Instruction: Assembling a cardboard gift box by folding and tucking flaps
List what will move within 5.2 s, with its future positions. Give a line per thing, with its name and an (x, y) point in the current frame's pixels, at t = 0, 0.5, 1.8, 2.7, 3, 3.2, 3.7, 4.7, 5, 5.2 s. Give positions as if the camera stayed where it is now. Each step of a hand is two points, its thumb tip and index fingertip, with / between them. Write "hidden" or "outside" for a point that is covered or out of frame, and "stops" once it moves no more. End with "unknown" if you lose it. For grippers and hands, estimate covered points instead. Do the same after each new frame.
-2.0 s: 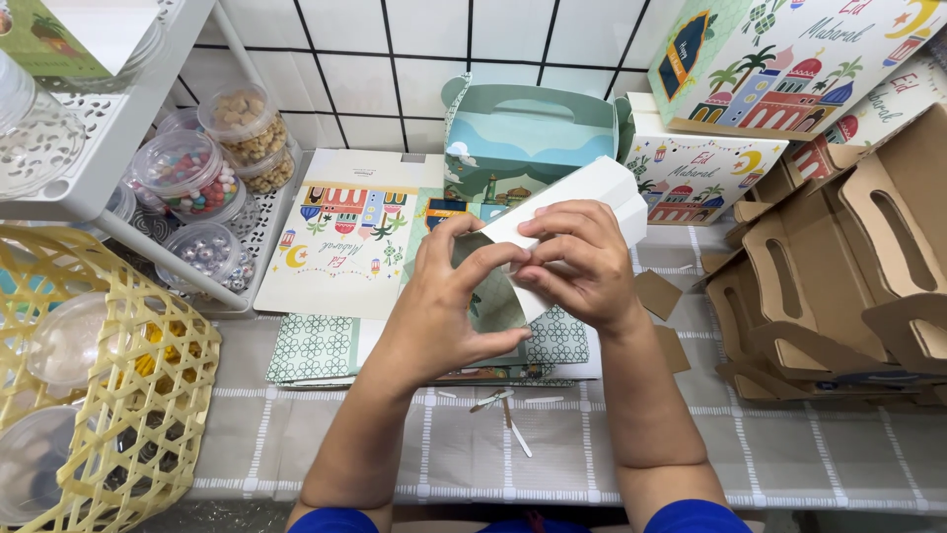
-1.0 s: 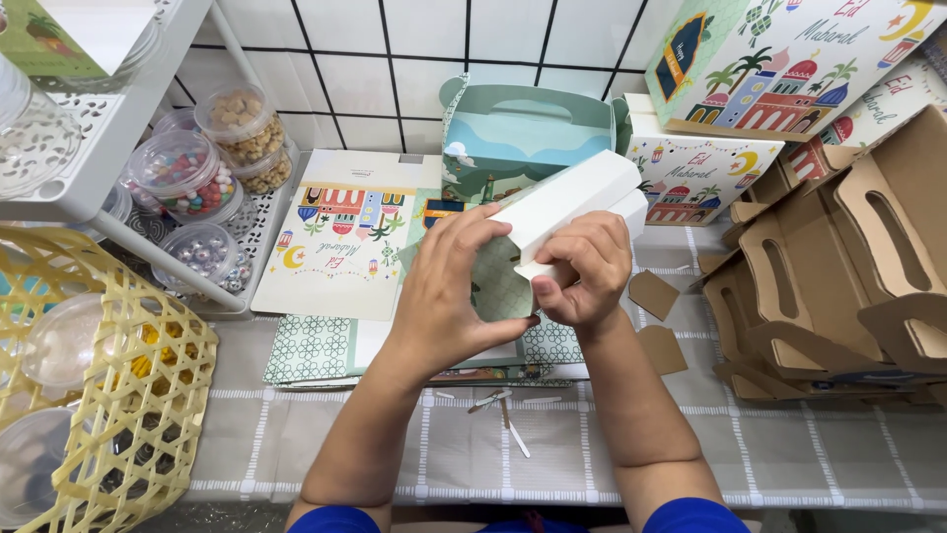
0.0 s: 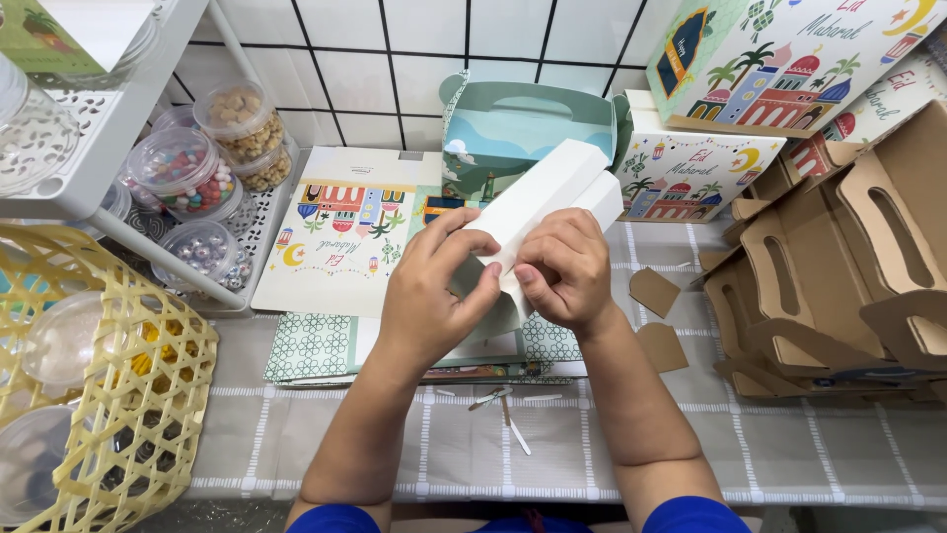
white and mint Eid Mubarak gift box: (530, 237) (530, 238) (526, 234) (513, 234) (512, 233) (512, 236) (516, 238) (543, 287) stops
left hand: (497, 266)/(494, 252) (495, 276)/(489, 255) (526, 284)/(512, 239) (547, 294)/(499, 244) (546, 280)/(526, 271) (545, 292)/(528, 281) (541, 304)/(535, 236) (536, 363)/(532, 286) (549, 360)/(545, 283) (548, 355)/(547, 294)
right hand: (517, 269)/(522, 270) (515, 268)/(520, 271) (543, 273)/(538, 259) (538, 291)/(543, 219) (537, 293)/(542, 220) (559, 253)/(548, 225) (547, 262)/(579, 242) (549, 288)/(555, 258) (550, 282)/(558, 266) (555, 275)/(558, 259)

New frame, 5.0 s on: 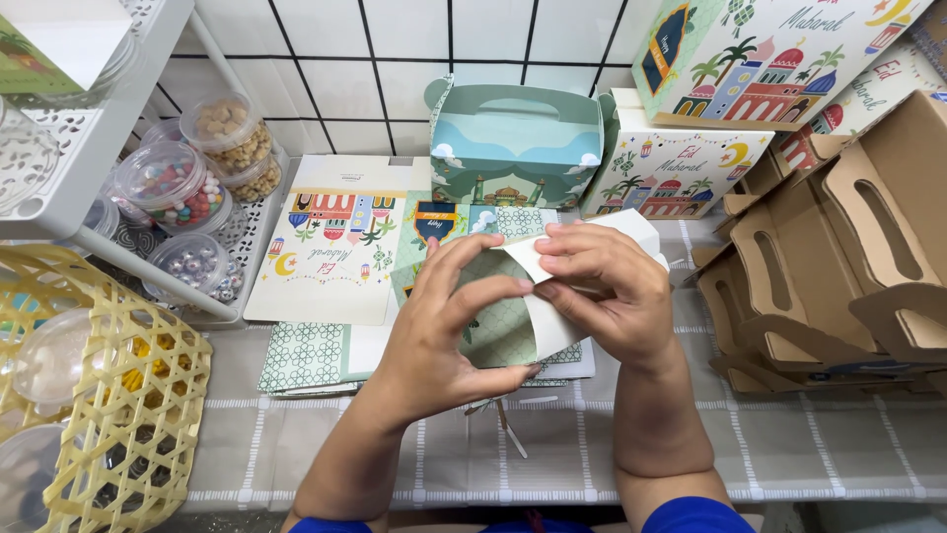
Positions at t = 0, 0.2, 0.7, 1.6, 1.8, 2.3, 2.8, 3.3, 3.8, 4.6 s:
white and mint Eid Mubarak gift box: (525, 284) (525, 282) (503, 264) (493, 260) stops
left hand: (536, 361)/(528, 285) (535, 356)/(531, 295) (526, 336)/(483, 257) (529, 323)/(476, 255) (532, 327)/(480, 256) (542, 329)/(465, 236) (540, 357)/(499, 243) (530, 357)/(501, 271) (543, 338)/(506, 309) (549, 336)/(508, 284)
right hand: (535, 282)/(542, 266) (539, 276)/(542, 259) (550, 351)/(538, 272) (558, 310)/(533, 259) (564, 288)/(545, 258) (562, 283)/(537, 256) (550, 316)/(529, 272) (538, 323)/(514, 290) (555, 290)/(532, 266) (541, 270)/(530, 267)

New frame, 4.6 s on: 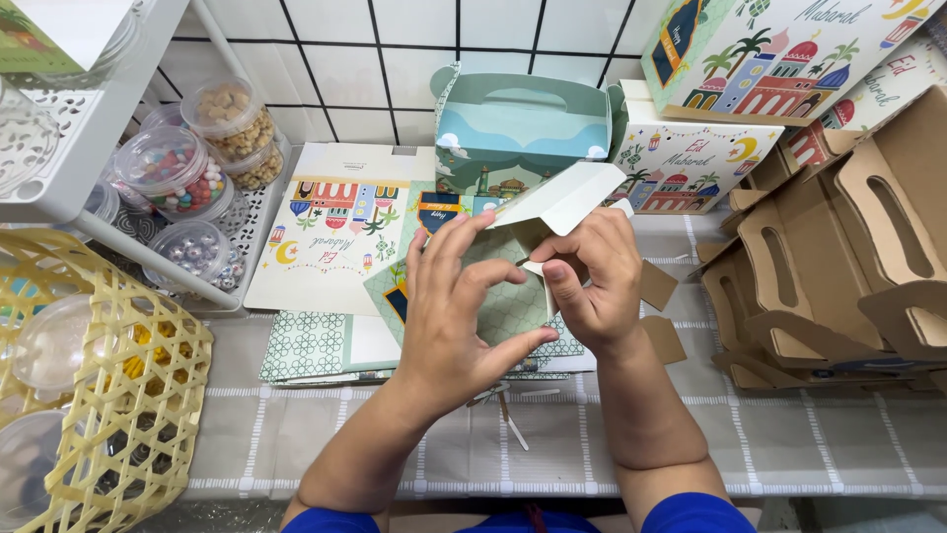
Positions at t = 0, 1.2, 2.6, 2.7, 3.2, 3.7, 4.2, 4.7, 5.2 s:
white and mint Eid Mubarak gift box: (503, 253) (503, 256) (516, 276) (515, 276) (509, 264) (506, 263) (479, 249) (444, 245) (434, 245)
left hand: (559, 332)/(519, 278) (559, 332)/(522, 281) (565, 370)/(531, 293) (560, 364)/(528, 289) (538, 341)/(502, 275) (535, 341)/(502, 275) (468, 286)/(420, 219) (399, 274)/(362, 200) (391, 261)/(368, 209)
right hand: (553, 265)/(540, 262) (559, 270)/(542, 272) (554, 292)/(560, 281) (553, 288)/(556, 278) (538, 276)/(533, 259) (531, 272)/(532, 258) (453, 219)/(454, 207) (365, 221)/(376, 209) (409, 206)/(408, 185)

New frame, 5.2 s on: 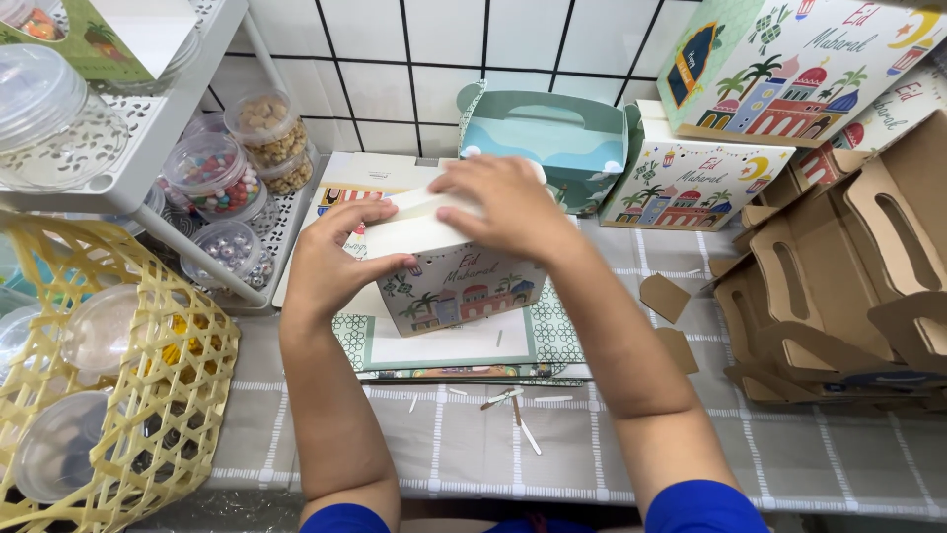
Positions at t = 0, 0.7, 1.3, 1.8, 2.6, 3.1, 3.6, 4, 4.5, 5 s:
white and mint Eid Mubarak gift box: (456, 249) (459, 249) (473, 259) stops
left hand: (415, 263)/(396, 213) (437, 231)/(464, 217) (498, 295)/(480, 222) (506, 303)/(501, 236) (497, 304)/(503, 244) (500, 307)/(503, 249) (499, 324)/(511, 256) (503, 322)/(521, 258) (506, 315)/(512, 249) (501, 315)/(506, 253)
right hand: (435, 211)/(434, 193) (480, 208)/(480, 187) (524, 235)/(499, 205) (524, 235)/(522, 221) (536, 287)/(550, 251) (547, 257)/(537, 255) (542, 259)/(549, 249) (551, 261)/(562, 240) (540, 248)/(529, 223) (559, 253)/(550, 242)

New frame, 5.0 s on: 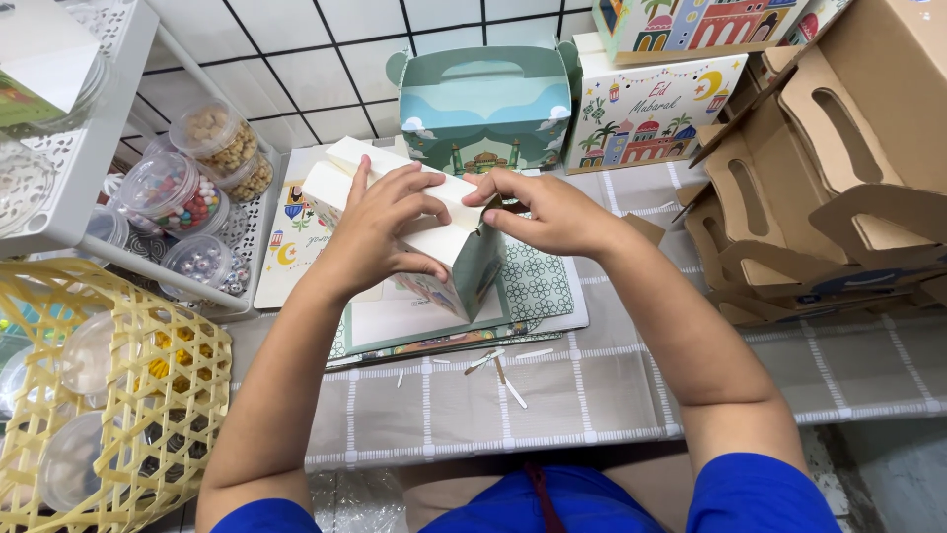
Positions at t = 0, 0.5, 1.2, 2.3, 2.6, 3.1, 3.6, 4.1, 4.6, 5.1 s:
white and mint Eid Mubarak gift box: (408, 227) (407, 228) (399, 228) (393, 229) (394, 228) (391, 231) (392, 224) (388, 225) (399, 209) (411, 200)
left hand: (449, 282)/(444, 221) (449, 292)/(450, 225) (458, 286)/(449, 209) (447, 279)/(424, 202) (450, 276)/(412, 210) (452, 278)/(415, 213) (420, 255)/(391, 172) (422, 254)/(390, 184) (380, 228)/(290, 174) (441, 224)/(365, 177)
right hand: (485, 211)/(478, 202) (477, 216)/(471, 201) (461, 222)/(464, 220) (489, 228)/(467, 186) (492, 230)/(470, 182) (469, 226)/(460, 198) (466, 269)/(471, 184) (435, 280)/(454, 190) (454, 277)/(488, 191) (452, 260)/(468, 180)

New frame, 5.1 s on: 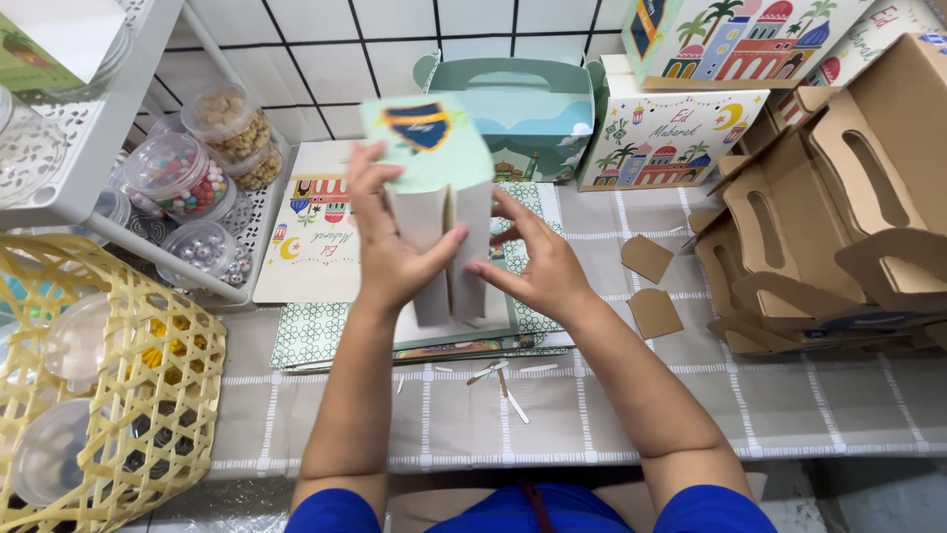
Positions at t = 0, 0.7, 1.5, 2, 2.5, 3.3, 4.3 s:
white and mint Eid Mubarak gift box: (440, 204) (461, 175) (467, 162) (460, 164) (476, 164) (471, 222) (455, 236)
left hand: (470, 231)/(398, 177) (488, 221)/(463, 178) (487, 264)/(466, 275) (483, 279)/(463, 297) (493, 304)/(462, 285) (507, 312)/(463, 233) (501, 318)/(420, 198)
right hand: (473, 268)/(497, 189) (495, 238)/(532, 163) (503, 266)/(515, 255) (499, 281)/(522, 269) (513, 288)/(537, 278) (595, 299)/(608, 288) (536, 285)/(558, 231)

